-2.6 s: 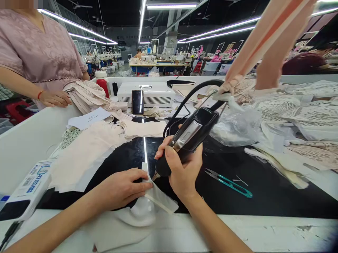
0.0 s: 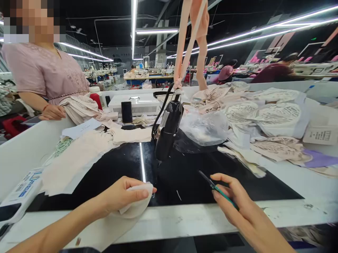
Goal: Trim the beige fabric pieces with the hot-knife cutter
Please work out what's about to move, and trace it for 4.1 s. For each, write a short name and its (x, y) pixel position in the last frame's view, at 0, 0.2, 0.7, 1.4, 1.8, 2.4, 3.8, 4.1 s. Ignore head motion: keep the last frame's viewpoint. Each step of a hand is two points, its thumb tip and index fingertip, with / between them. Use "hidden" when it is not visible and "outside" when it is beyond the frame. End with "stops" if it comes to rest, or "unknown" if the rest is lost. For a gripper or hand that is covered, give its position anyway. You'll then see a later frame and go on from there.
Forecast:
teal thread snips: (218, 190) (195, 197) (163, 202) (157, 203) (155, 202) (154, 204) (153, 207) (153, 207)
beige fabric piece: (120, 218) (122, 217) (118, 224) (118, 224) (118, 225) (117, 226) (117, 230) (117, 230)
left hand: (153, 194)/(153, 194) (154, 191)/(157, 192) (149, 199)/(154, 208) (147, 203)/(153, 212) (147, 202)/(151, 213) (147, 207)/(150, 215) (147, 211)/(151, 224) (148, 211)/(151, 224)
right hand: (211, 188)/(208, 181) (196, 196)/(185, 189) (167, 202)/(155, 197) (158, 202)/(147, 202) (157, 202)/(149, 207) (156, 202)/(146, 204) (153, 205)/(146, 211) (151, 204)/(147, 213)

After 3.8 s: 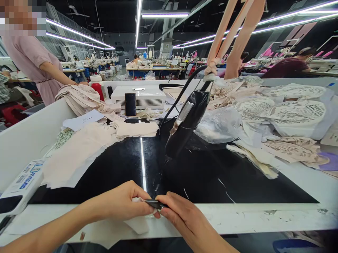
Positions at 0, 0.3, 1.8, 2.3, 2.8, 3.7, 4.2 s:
teal thread snips: (160, 205) (160, 205) (204, 168) stops
beige fabric piece: (123, 226) (122, 226) (144, 194) (123, 177) (131, 126) (132, 128) (137, 129)
left hand: (153, 209)/(157, 221) (154, 209)/(156, 222) (156, 181)/(158, 186) (120, 159)/(120, 165) (121, 118)/(123, 121) (119, 124)/(128, 123) (132, 135)/(133, 128)

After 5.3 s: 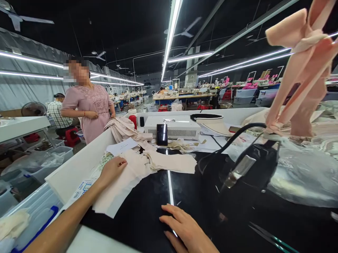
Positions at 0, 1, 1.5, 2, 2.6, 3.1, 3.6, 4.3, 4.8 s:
black hot-knife cutter: (248, 172) (248, 172) (248, 172) (248, 172) (248, 172) (248, 172) (248, 172) (218, 167) (200, 166)
beige fabric piece: (120, 183) (153, 217) (161, 226) (154, 222) outside outside (168, 251) (155, 246) (153, 249)
left hand: (128, 162)/(126, 164) (166, 190)/(156, 197) (172, 217)/(165, 219) (155, 224)/(135, 232) (177, 249)/(184, 247) (172, 249)/(183, 245) (186, 251)/(193, 248) (200, 250)/(198, 244) outside/(201, 246)

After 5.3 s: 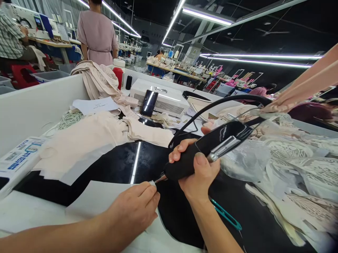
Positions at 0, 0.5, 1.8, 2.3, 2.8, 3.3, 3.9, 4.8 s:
black hot-knife cutter: (206, 150) (207, 151) (210, 152) (208, 154) (206, 155) (204, 157) (255, 184) (255, 191)
beige fabric piece: (116, 204) (114, 205) (112, 204) (111, 205) (111, 204) (111, 205) (110, 188) (110, 190)
left hand: (157, 206)/(156, 199) (159, 207)/(153, 200) (157, 213)/(156, 196) (157, 213)/(156, 197) (158, 211)/(156, 196) (158, 210)/(155, 196) (151, 189)/(151, 182) (157, 203)/(159, 202)
right hand: (194, 149)/(199, 134) (193, 151)/(199, 134) (193, 152)/(201, 137) (187, 152)/(199, 137) (185, 153)/(196, 141) (182, 156)/(196, 140) (219, 183)/(229, 169) (212, 188)/(225, 167)

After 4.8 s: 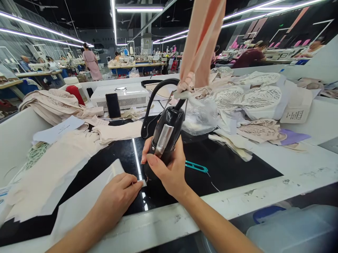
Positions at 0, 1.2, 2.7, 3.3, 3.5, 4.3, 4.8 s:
black hot-knife cutter: (165, 139) (166, 140) (163, 147) (176, 143) (176, 142) (173, 138) (170, 140)
beige fabric piece: (92, 197) (92, 196) (100, 187) (91, 198) stops
left hand: (139, 186)/(143, 185) (138, 187)/(143, 185) (133, 199)/(136, 191) (136, 187)/(140, 187) (137, 189)/(141, 188) (143, 190)/(149, 184) (142, 190)/(150, 184)
right hand: (144, 151)/(156, 132) (144, 150)/(157, 133) (137, 158)/(156, 132) (152, 152)/(164, 139) (153, 150)/(165, 135) (150, 147)/(166, 129) (148, 151)/(161, 130)

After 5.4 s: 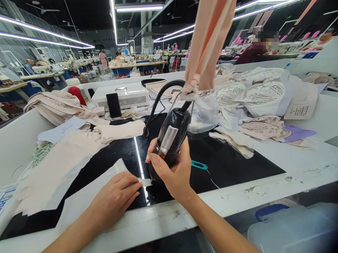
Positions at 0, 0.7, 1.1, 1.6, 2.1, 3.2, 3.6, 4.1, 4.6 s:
black hot-knife cutter: (170, 142) (174, 141) (159, 138) (164, 138) (171, 142) (162, 141) (159, 143) (169, 143) (165, 148)
left hand: (138, 190)/(144, 187) (135, 193)/(143, 190) (136, 194)/(144, 191) (136, 193)/(143, 193) (135, 193)/(142, 195) (131, 197)/(143, 196) stops
right hand: (147, 152)/(163, 132) (152, 150)/(163, 138) (139, 145)/(152, 138) (142, 147)/(156, 140) (149, 152)/(162, 136) (140, 150)/(153, 139) (137, 151)/(149, 136) (147, 150)/(159, 138) (142, 160)/(155, 148)

